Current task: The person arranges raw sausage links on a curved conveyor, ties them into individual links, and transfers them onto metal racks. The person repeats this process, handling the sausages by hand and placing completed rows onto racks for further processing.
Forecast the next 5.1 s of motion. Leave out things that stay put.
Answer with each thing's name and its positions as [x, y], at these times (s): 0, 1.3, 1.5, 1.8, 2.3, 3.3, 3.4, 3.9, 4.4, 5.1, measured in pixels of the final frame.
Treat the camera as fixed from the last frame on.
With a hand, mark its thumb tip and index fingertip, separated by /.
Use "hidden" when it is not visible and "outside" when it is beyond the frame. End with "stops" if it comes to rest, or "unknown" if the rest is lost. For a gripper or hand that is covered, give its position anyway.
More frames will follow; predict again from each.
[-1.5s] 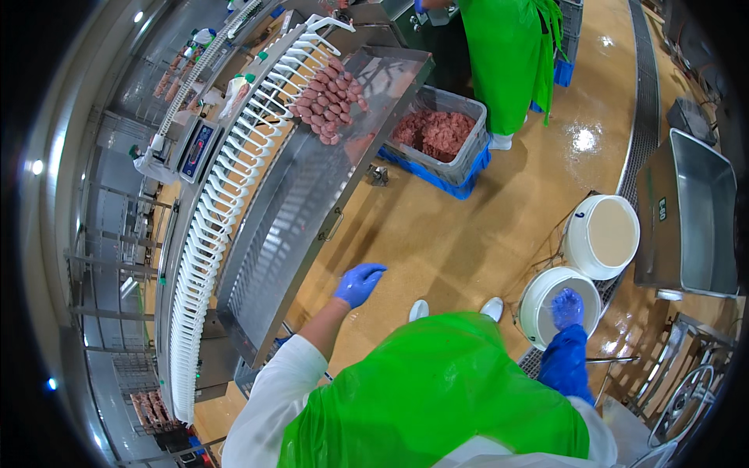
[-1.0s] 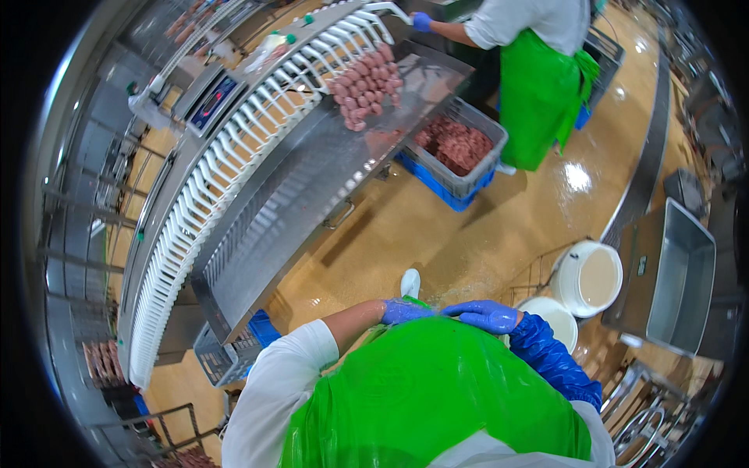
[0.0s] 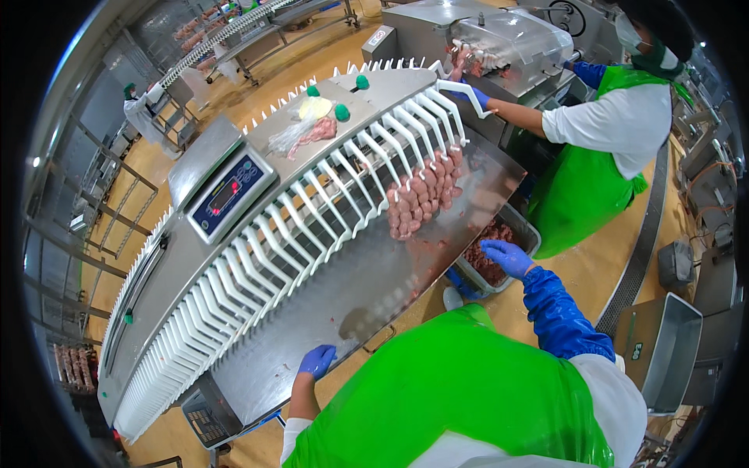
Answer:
long chain of raw sausage links: [460, 61] [473, 140] [480, 132] [476, 144] [460, 175] [472, 144] [477, 136] [483, 127] [484, 130] [489, 122]
left hand: [332, 349]/[332, 349] [370, 330]/[368, 333] [433, 249]/[426, 236] [474, 207]/[472, 204] [456, 230]/[450, 230] [449, 194]/[452, 192] [459, 200]/[463, 198] [468, 194]/[470, 190] [460, 198]/[460, 195] [496, 191]/[495, 196]
right hand: [488, 251]/[484, 243] [488, 198]/[484, 199] [489, 202]/[481, 201] [497, 213]/[481, 206] [515, 189]/[505, 187] [474, 193]/[474, 198] [494, 202]/[495, 208] [503, 200]/[502, 203] [501, 182]/[495, 182] [514, 164]/[513, 164]

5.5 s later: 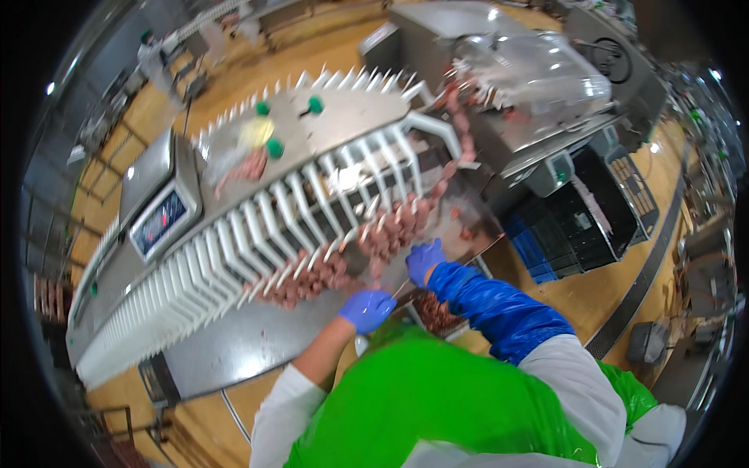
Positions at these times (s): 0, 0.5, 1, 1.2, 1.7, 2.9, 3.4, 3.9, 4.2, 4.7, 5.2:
long chain of raw sausage links: [396, 232] [394, 232] [392, 234] [394, 231] [382, 237] [381, 240] [373, 240] [383, 235] stops
left hand: [391, 304]/[385, 306] [365, 309]/[359, 321] [336, 310]/[336, 326] [364, 303]/[358, 309] [364, 300]/[366, 295] [363, 309]/[352, 297] [362, 318]/[353, 303] [353, 268]/[348, 265] [347, 257]/[347, 262] [330, 315]/[323, 308] [275, 325]/[269, 330]
right hand: [413, 268]/[414, 263] [423, 248]/[427, 242] [453, 240]/[459, 234] [403, 274]/[399, 261] [395, 278]/[392, 280] [375, 293]/[371, 299] [352, 285]/[343, 288] [369, 280]/[363, 289] [370, 279]/[365, 286] [399, 251]/[392, 247] [469, 212]/[463, 209]

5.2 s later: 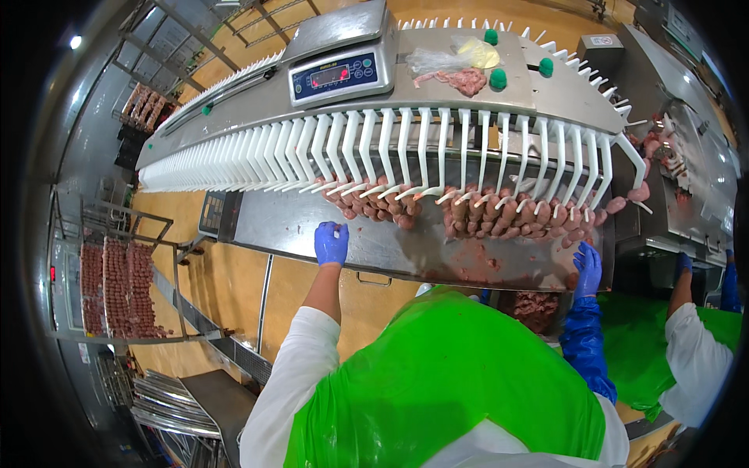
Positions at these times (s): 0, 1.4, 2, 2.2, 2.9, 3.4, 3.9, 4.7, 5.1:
pink scrap of sausage casing: [460, 81] hidden [340, 223] [273, 253] [234, 214] stops
left hand: [353, 231]/[345, 232] [291, 249]/[285, 239] [269, 238]/[284, 230] [211, 259]/[216, 255] [222, 252]/[215, 249] [253, 269]/[251, 267] [260, 264]/[256, 261] [268, 281]/[269, 279] [268, 272]/[269, 272]
right hand: [587, 251]/[585, 243] [424, 92]/[437, 87] [286, 235]/[279, 223] [268, 227]/[262, 221] [353, 234]/[352, 227] [367, 273]/[378, 265] [552, 227]/[560, 218] [555, 228]/[559, 226] [555, 249]/[562, 245]

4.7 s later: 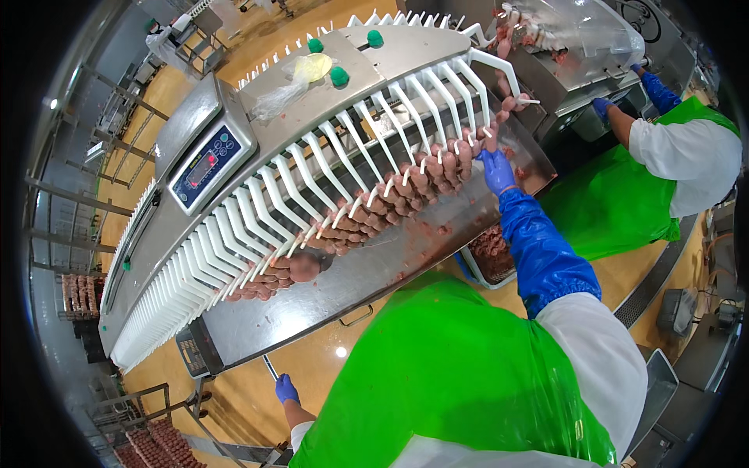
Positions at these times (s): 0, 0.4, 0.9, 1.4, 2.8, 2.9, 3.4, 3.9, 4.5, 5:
long metal rod: hidden hidden hidden hidden [129, 239] [129, 238] [125, 235] [111, 231] [179, 334] [282, 338]
left hand: [286, 376]/[285, 375] [280, 369]/[280, 369] [308, 368]/[305, 368] [337, 371]/[332, 371] [310, 434]/[315, 435] [307, 433]/[312, 434] [260, 412]/[262, 412] [274, 413]/[280, 414] [125, 396]/[120, 370] [239, 351]/[244, 345]
right hand: [481, 155]/[482, 152] [492, 172]/[495, 166] [488, 145]/[486, 140] [493, 157]/[490, 161] [169, 179]/[171, 171] [168, 179]/[169, 170] [159, 181]/[161, 174] [127, 178]/[131, 161] [208, 300]/[195, 273] [376, 281]/[378, 267]

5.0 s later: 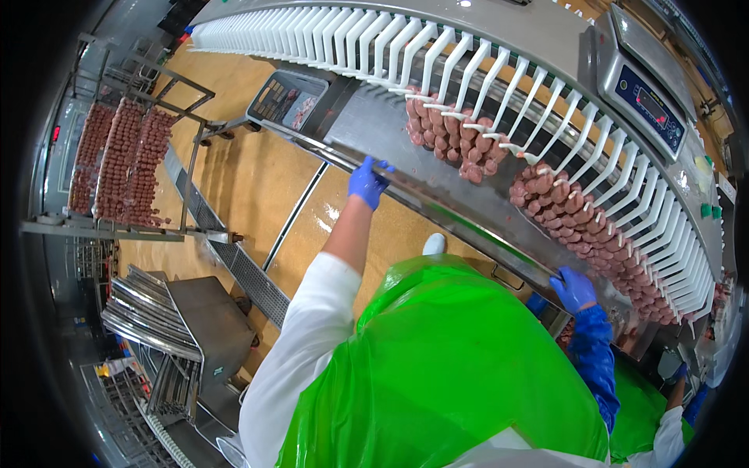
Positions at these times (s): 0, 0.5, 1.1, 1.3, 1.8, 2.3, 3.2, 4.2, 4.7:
long chain of raw sausage links: [585, 240] [585, 240] [585, 240] [585, 240] [585, 240] [585, 240] [585, 240] [611, 262] [619, 256]
long metal rod: [415, 198] [448, 196] [462, 195] [481, 201] [564, 261] stops
left hand: [369, 158]/[378, 160] [370, 149]/[381, 153] [375, 143]/[358, 148] [405, 177]/[400, 171] [432, 234]/[423, 225] [397, 244]/[392, 238] [415, 258]/[410, 252] [631, 347]/[639, 353] [636, 364]/[631, 359]
right hand: [553, 282]/[562, 275] [547, 291]/[558, 280] [644, 327]/[649, 325] [649, 306]/[652, 301] [642, 313]/[645, 309] [678, 316]/[693, 326] [689, 317]/[702, 317] [612, 349]/[600, 355] [626, 363]/[620, 364]

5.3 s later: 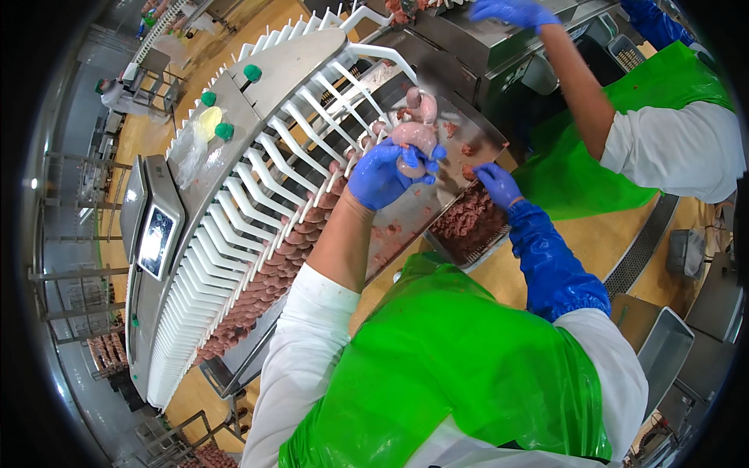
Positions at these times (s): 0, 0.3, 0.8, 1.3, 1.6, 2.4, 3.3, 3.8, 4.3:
long chain of raw sausage links: [302, 234] [303, 218] [303, 223] [308, 220] [304, 228] [306, 232] [312, 234] [292, 255] [294, 254]
left hand: [399, 150]/[432, 139] [434, 185]/[439, 192] [420, 178]/[409, 183] [439, 180]/[426, 185] [436, 189]/[421, 195] [442, 180]/[434, 171] [434, 195]/[442, 189] [439, 199]/[439, 188] [336, 319]/[336, 309]
right hand: [479, 174]/[476, 170] [428, 126]/[420, 115] [443, 154]/[432, 154] [457, 143]/[443, 140] [433, 148]/[428, 147] [452, 179]/[444, 181] [439, 170]/[430, 162] [451, 140]/[433, 141] [445, 183]/[442, 175]

